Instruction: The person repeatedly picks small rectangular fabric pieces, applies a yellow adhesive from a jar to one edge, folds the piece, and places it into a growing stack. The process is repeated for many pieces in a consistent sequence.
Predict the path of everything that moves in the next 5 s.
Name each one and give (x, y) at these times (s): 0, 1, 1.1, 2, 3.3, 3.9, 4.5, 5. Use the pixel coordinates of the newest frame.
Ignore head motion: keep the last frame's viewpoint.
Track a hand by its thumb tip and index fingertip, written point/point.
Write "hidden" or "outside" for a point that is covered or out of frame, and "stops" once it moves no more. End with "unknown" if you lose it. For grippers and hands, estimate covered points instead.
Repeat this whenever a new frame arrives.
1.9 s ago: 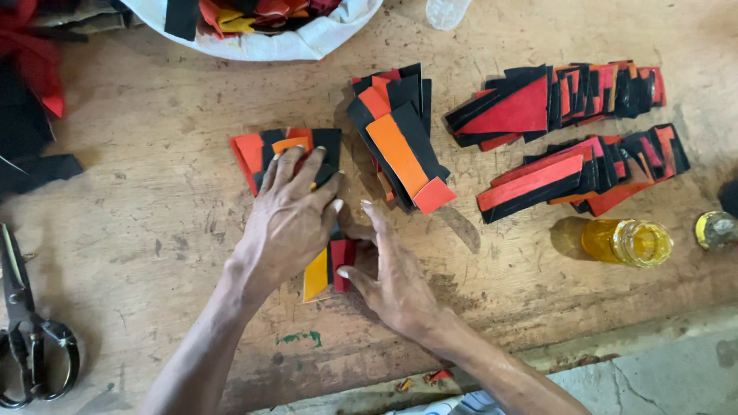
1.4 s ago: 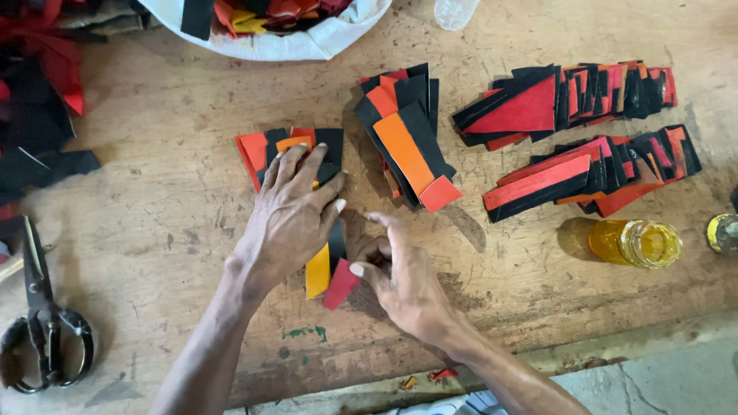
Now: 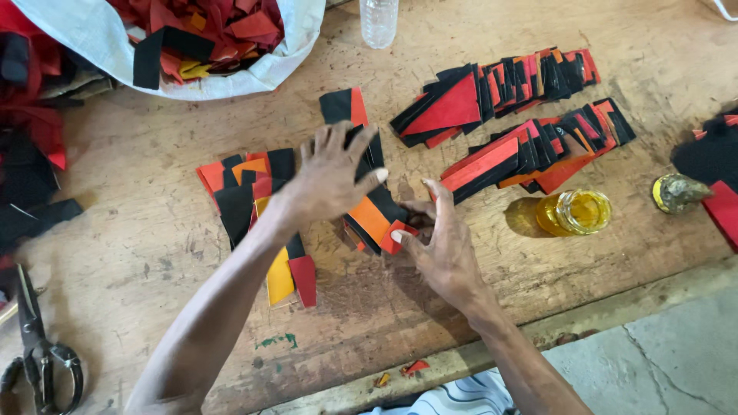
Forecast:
pile of red and black fabric pieces: (364, 184) (373, 226) (387, 199) stops
small coral-red fabric square: (398, 236) (428, 278) (431, 279) (431, 277) (458, 258) (462, 267) (452, 246) (470, 89)
orange and black fabric strip: (374, 216) (393, 257) (399, 243) stops
left hand: (382, 171)/(365, 125) (386, 189)/(345, 139) (394, 189)/(359, 136) (410, 278)/(428, 260) (445, 267)/(448, 241) (451, 273)/(456, 245) (442, 253)/(446, 221) (456, 104)/(460, 100)
right hand: (393, 234)/(430, 178) (424, 278)/(452, 214) (450, 294)/(477, 224) (493, 258)/(557, 177) (498, 337)/(525, 264) (469, 317)/(500, 246) (460, 354)/(446, 315) (514, 303)/(522, 256)

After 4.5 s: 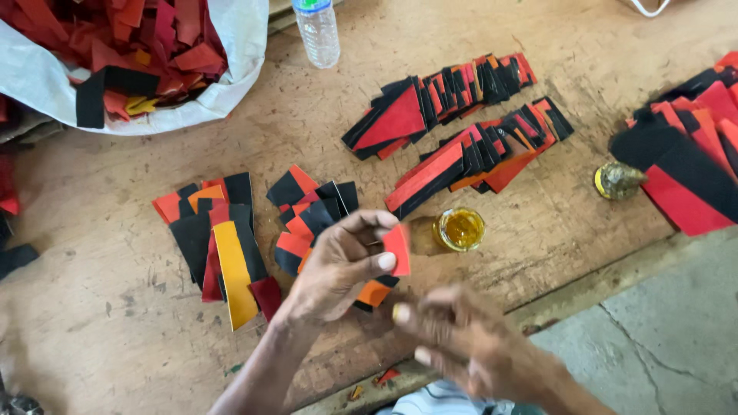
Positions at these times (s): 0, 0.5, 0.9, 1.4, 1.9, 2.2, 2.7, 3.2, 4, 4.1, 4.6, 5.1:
small coral-red fabric square: (397, 250) (409, 104) (406, 96) (407, 104) stops
orange and black fabric strip: (371, 292) (371, 292) (371, 292) (374, 281) (364, 287) (362, 273) (370, 283) (360, 278) (382, 134) (359, 116) (368, 109) (373, 112)
left hand: (391, 259)/(394, 227) (401, 118)/(402, 114) (375, 135)/(392, 125) (350, 290)/(379, 258) (364, 280)/(364, 264) (359, 259)/(365, 239) (381, 258)/(390, 241) (371, 251)/(382, 235) (368, 158)/(373, 147) (377, 145)/(382, 137) (373, 140)/(385, 131) (388, 270)/(386, 257)
right hand: (423, 354)/(401, 317) (467, 299)/(465, 253) (482, 293)/(484, 243) (448, 324)/(445, 268) (447, 336)/(450, 273) (434, 342)/(447, 269) (406, 337)/(424, 268) (398, 358)/(411, 292) (404, 345)/(403, 291) (418, 335)/(418, 279) (482, 287)/(477, 241) (465, 266)/(468, 227)

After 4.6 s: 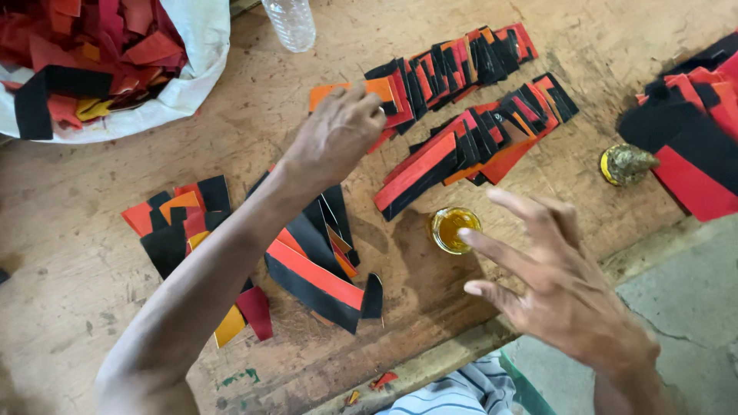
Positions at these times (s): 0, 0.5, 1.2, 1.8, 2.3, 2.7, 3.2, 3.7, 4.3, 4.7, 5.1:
small black fabric piece: (372, 297) (380, 304) (369, 294) (357, 283) (371, 300) (373, 299) (368, 287) (367, 268) (380, 89) (384, 90) (384, 100)
left hand: (361, 131)/(373, 120) (379, 273)/(377, 259) (388, 266)/(389, 263) (357, 282)/(346, 266) (361, 294)/(372, 261) (363, 291)/(371, 258) (361, 280)/(365, 246) (352, 264)/(351, 222) (372, 124)/(384, 113) (371, 129)/(389, 116) (346, 265)/(362, 248)
right hand: (479, 296)/(473, 246) (460, 271)/(464, 227) (485, 292)/(476, 248) (490, 303)/(482, 256) (416, 374)/(419, 290) (397, 363)/(398, 291) (385, 377)/(383, 318) (392, 390)/(369, 345) (463, 317)/(462, 266) (484, 286)/(480, 234) (461, 272)/(463, 235)

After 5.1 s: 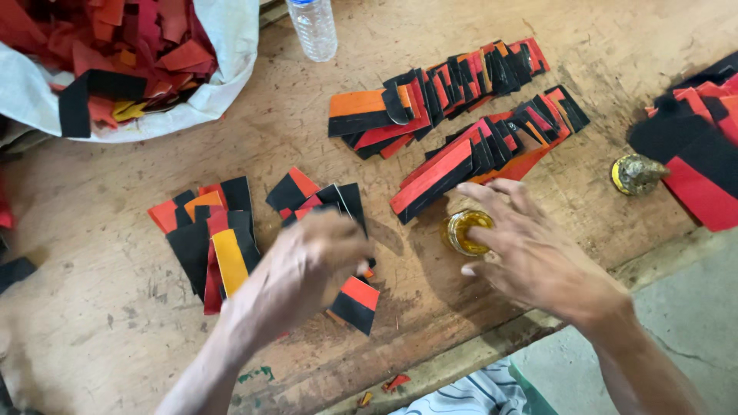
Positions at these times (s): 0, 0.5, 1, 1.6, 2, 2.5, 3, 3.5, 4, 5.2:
long red and black fabric strip: (352, 302) (337, 285) (336, 301) (349, 320) (345, 306) (348, 282) (375, 300) (265, 207) (373, 104) (353, 127)
left hand: (359, 264)/(374, 247) (346, 293)/(365, 275) (337, 289)/(352, 283) (369, 288)/(373, 252) (368, 278)/(369, 245) (360, 258)/(357, 222) (384, 278)/(381, 245) (269, 164)/(286, 148) (373, 126)/(368, 101) (336, 262)/(363, 188)
right hand: (470, 272)/(471, 237) (512, 293)/(512, 256) (514, 335)/(537, 297) (405, 372)/(405, 281) (405, 340)/(395, 287) (398, 362)/(416, 284) (395, 333)/(413, 255) (429, 361)/(426, 305) (473, 322)/(481, 262) (504, 306)/(509, 247)

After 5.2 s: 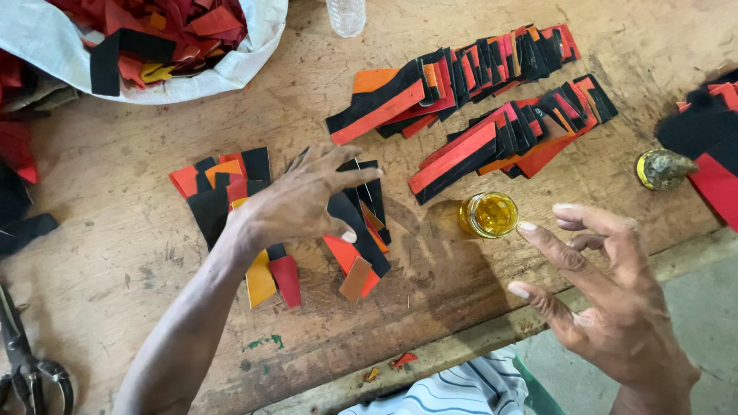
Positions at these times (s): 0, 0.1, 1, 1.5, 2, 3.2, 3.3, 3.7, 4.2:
small tan-brown fabric piece: (355, 279) (355, 279) (355, 279) (375, 295) (369, 294) (407, 257) (404, 254) (406, 245) (384, 176)
left hand: (349, 241)/(380, 169) (349, 244)/(374, 177) (364, 261)/(375, 191) (376, 298)/(370, 270) (369, 293)/(362, 274) (399, 259)/(399, 229) (398, 257)/(399, 227) (398, 248)/(400, 219) (381, 181)/(376, 169)
right hand: (517, 292)/(527, 232) (518, 290)/(529, 232) (518, 291)/(525, 231) (504, 285)/(506, 234) (508, 270)/(511, 228) (419, 319)/(422, 247) (420, 322)/(422, 260) (420, 333)/(421, 280) (446, 330)/(443, 279)

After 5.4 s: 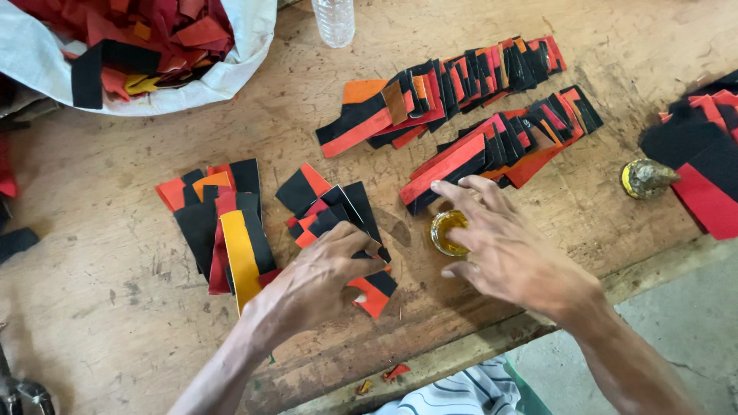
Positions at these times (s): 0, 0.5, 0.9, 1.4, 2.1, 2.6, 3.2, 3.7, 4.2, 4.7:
red and black fabric strip: (364, 282) (358, 285) (348, 280) (376, 279) (368, 256) (342, 189) (379, 98) (355, 118) stops
small purple fabric piece: hidden hidden (368, 289) (368, 289) (368, 289) (368, 289) (368, 289) (368, 289) (372, 282) (366, 267)
left hand: (362, 298)/(382, 264) (356, 286)/(369, 272) (355, 268)/(361, 258) (380, 265)/(385, 244) (374, 241)/(378, 221) (338, 188)/(334, 169) (382, 132)/(395, 115) (292, 136)/(307, 137) (365, 290)/(379, 259) (360, 261)/(359, 254)
right hand: (440, 274)/(452, 239) (489, 304)/(482, 259) (496, 331)/(511, 280) (408, 352)/(409, 258) (398, 359)/(402, 285) (416, 360)/(411, 294) (486, 299)/(498, 238) (507, 287)/(530, 224) (480, 290)/(482, 247) (473, 289)/(498, 245)

